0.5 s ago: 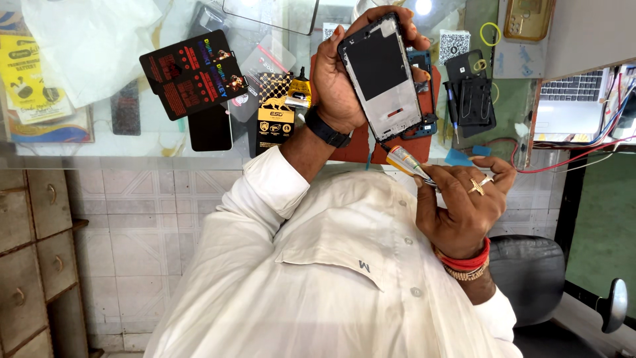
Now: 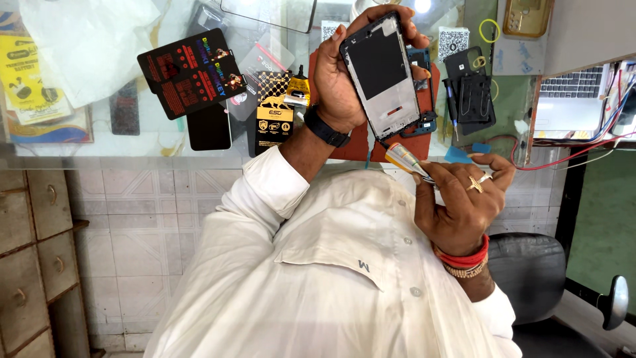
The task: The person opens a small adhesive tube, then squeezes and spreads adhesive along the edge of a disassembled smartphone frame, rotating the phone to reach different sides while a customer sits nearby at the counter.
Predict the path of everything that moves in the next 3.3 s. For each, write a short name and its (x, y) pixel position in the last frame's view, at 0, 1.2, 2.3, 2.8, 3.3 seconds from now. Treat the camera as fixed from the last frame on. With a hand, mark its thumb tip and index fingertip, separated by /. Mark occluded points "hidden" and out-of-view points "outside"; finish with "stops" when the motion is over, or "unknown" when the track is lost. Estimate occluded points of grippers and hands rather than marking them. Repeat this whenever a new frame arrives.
black and silver smartphone frame: (381, 76) (360, 62) (367, 58) stops
small orange and white adhesive tube: (406, 160) (409, 155) (412, 148) (409, 149) (413, 145)
left hand: (332, 29)/(401, 21) (300, 28)/(362, 4) (313, 23)/outside stops
right hand: (424, 169)/(425, 166) (427, 166)/(429, 160) (430, 158)/(429, 154) (427, 159)/(427, 155) (433, 157)/(431, 153)

